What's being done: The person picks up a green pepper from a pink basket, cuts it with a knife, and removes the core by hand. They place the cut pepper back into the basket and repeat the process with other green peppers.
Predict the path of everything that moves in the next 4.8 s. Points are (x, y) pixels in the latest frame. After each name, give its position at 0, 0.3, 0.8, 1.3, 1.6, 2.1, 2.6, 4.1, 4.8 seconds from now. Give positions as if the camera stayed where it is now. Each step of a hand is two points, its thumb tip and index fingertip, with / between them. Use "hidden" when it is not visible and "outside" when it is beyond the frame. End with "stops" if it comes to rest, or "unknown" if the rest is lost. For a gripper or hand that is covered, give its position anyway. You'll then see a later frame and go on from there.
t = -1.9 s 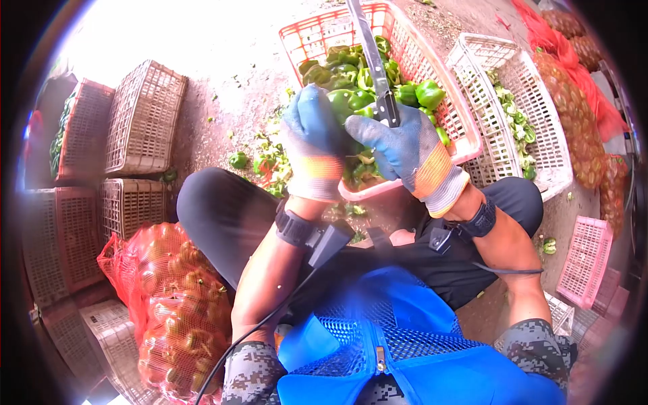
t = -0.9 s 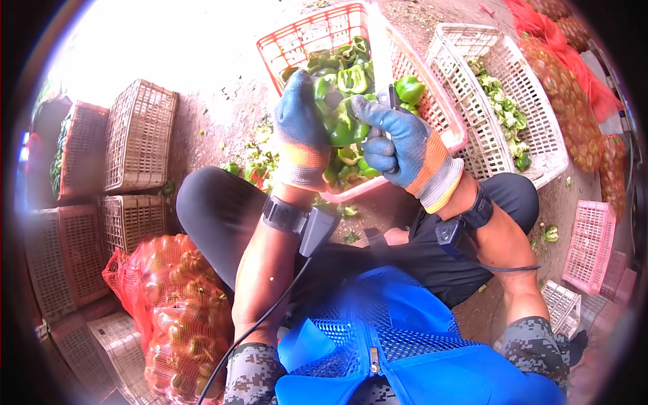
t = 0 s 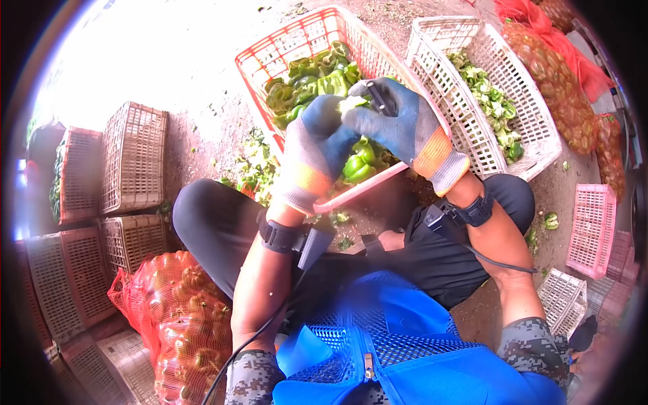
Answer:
black-handled knife: (373, 91) (356, 58) (463, 27) (379, 41) (347, 52) (313, 66) (336, 63) (256, 93) (273, 118)
green bell pepper: (351, 107) (349, 112) (435, 68) hidden hidden hidden hidden hidden hidden
green bell pepper: hidden hidden hidden hidden hidden (219, 218) (215, 212) (245, 118) (259, 111)
left hand: (362, 123)/(353, 107) (361, 128)/(356, 125) (343, 135)/(340, 104) (179, 142)/(190, 123) (144, 231)/(146, 223) (228, 235)/(209, 234) (209, 214)/(214, 211) (200, 113)/(252, 92) (235, 111)/(259, 103)
right hand: (349, 113)/(357, 105) (354, 102)/(357, 115) (442, 54)/(442, 69) (371, 131)/(377, 131) (344, 146)/(354, 144) (322, 91)/(332, 92) (338, 80)/(348, 89) (299, 143)/(307, 122) (300, 147)/(308, 131)

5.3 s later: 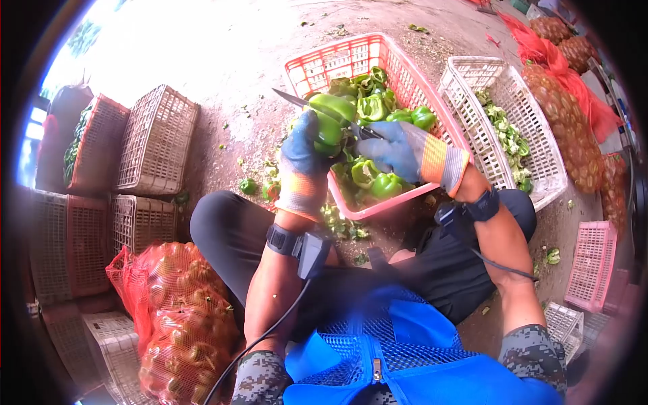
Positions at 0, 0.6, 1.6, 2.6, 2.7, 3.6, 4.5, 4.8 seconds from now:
black-handled knife: (332, 114) (343, 122) (342, 118) (368, 91) (372, 89) (363, 95) (403, 67) (420, 69)
green bell pepper: (330, 122) (330, 121) (328, 122) (366, 138) (367, 139) (370, 146) (376, 135) (378, 121)
left hand: (305, 114)/(329, 108) (306, 114)/(330, 110) (291, 114)/(334, 113) (374, 166)/(356, 111) (374, 166)/(355, 110) (363, 152)/(357, 137) (353, 146)/(352, 131) (365, 143)/(366, 120)
right hand: (361, 149)/(367, 152) (370, 145)/(378, 138) (374, 145)/(377, 140) (365, 129)/(377, 143) (368, 124)/(382, 141) (373, 154)/(369, 135) (394, 109)/(380, 109) (395, 105)/(387, 108)

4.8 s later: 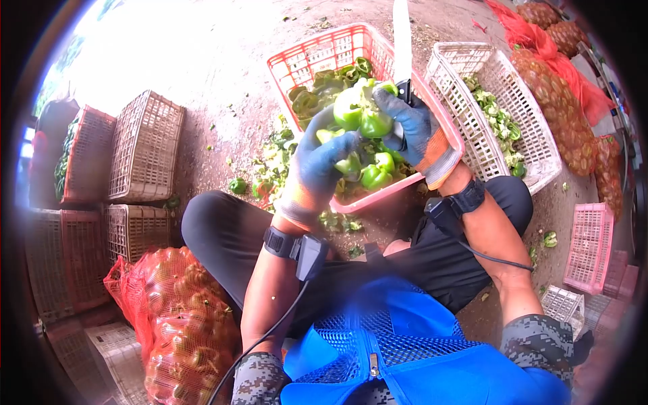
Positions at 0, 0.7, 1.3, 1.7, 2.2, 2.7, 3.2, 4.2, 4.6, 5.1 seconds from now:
black-handled knife: (403, 56) (376, 113) (351, 69) (392, 52) (429, 40) (387, 51) (340, 75) (477, 56) (492, 67) (337, 132)
green bell pepper: (361, 111) (351, 129) (354, 134) (353, 124) (392, 85) (359, 115) (363, 123) (453, 95) hidden hidden
left hand: (349, 135)/(350, 111) (364, 148)/(351, 120) (360, 157)/(358, 129) (354, 153)/(349, 120) (363, 135)/(341, 95) (338, 118)/(343, 117) (341, 125)/(338, 124) (384, 126)/(378, 122) (317, 107)/(319, 113) (204, 218)/(199, 214)
right hand: (379, 95)/(370, 98) (364, 131)/(373, 114) (373, 125)/(368, 121) (394, 98)/(390, 101) (414, 89)/(394, 80) (382, 115)/(365, 98) (356, 142)/(363, 110) (460, 75)/(456, 92) (480, 85)/(483, 94) (354, 160)/(360, 164)

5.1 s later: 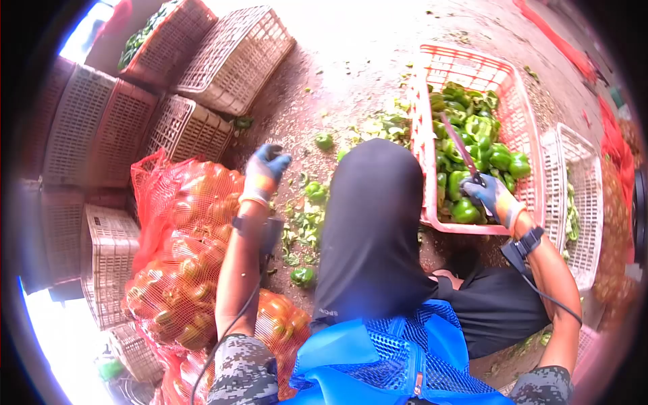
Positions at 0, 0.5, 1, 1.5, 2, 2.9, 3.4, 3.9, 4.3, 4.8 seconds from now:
black-handled knife: (464, 153) (497, 131) (498, 117) (416, 61) (497, 81) (496, 81) (489, 125) (495, 136) (544, 112) (558, 107)
green bell pepper: (324, 142) (324, 142) (313, 130) (326, 81) (478, 70) (506, 93) (507, 116) (460, 89) (500, 128) (521, 158)
left hand: (288, 157)/(282, 150) (322, 153)/(310, 133) (307, 126)/(319, 127) (294, 71)/(337, 66) (466, 68)/(481, 62) (505, 102)/(508, 89) (513, 136)/(517, 115) (445, 85)/(463, 80) (494, 133)/(498, 129) (504, 162)/(513, 146)
right hand: (466, 186)/(468, 192) (488, 146)/(488, 148) (487, 143)/(486, 146) (435, 119)/(430, 110) (502, 158)/(503, 156) (505, 167)/(508, 163) (495, 160)/(498, 158) (513, 195)/(517, 188) (527, 152)/(525, 141) (550, 156)/(540, 157)

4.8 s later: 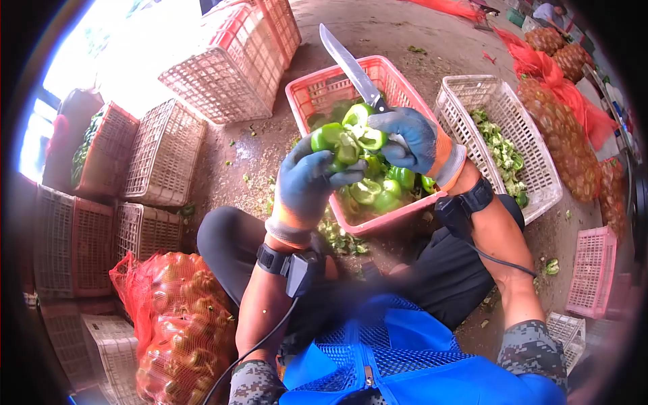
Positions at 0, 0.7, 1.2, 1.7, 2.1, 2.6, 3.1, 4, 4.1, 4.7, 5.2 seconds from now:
black-handled knife: (356, 75) (372, 75) (354, 104) (353, 104) (382, 96) (416, 89) (356, 123) (392, 122) (379, 110) (392, 98) (423, 86)
green bell pepper: (347, 139) (371, 136) (369, 151) (368, 157) (385, 152) (354, 173) (361, 161) (393, 149) (391, 145) (390, 166) (390, 144)
left hand: (327, 153)/(341, 134) (357, 146)/(358, 154) (356, 157)/(367, 170) (364, 175)/(366, 174) (373, 165)/(383, 174) (368, 165)/(365, 155) (362, 163)/(358, 146) (391, 148)/(389, 145) (389, 146)/(387, 148) (384, 184)/(385, 151) (379, 139)/(388, 139)
right hand: (373, 119)/(367, 126) (385, 129)/(377, 129) (373, 157)/(372, 142) (376, 160)/(372, 151) (399, 138)/(400, 142) (407, 119)/(411, 129) (362, 166)/(370, 159) (396, 154)/(399, 149) (398, 156)/(394, 159) (403, 175)/(394, 161) (433, 133)/(424, 158)

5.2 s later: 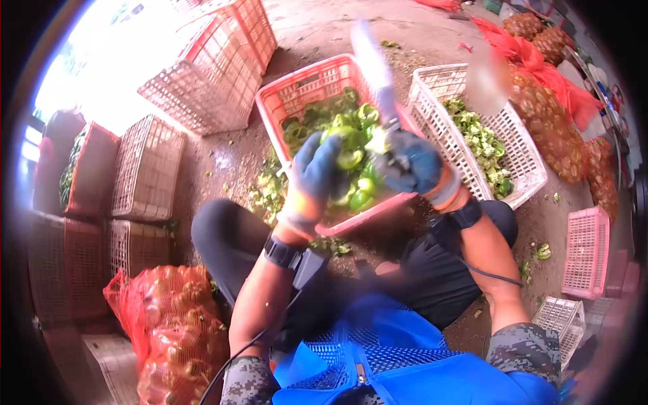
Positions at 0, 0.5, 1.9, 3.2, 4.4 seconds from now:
black-handled knife: (379, 81) (471, 109) (301, 103) (308, 117) (352, 80)
green bell pepper: hidden (224, 228) (205, 182) (295, 113) (282, 130)
left hand: (337, 141)/(348, 139) (177, 204)/(181, 208) (201, 187)/(199, 175) (308, 120)/(291, 104) (289, 137)/(277, 121)
right hand: (393, 129)/(386, 156) (470, 102)/(463, 102) (309, 127)/(312, 142) (334, 145)/(340, 141) (351, 129)/(362, 125)

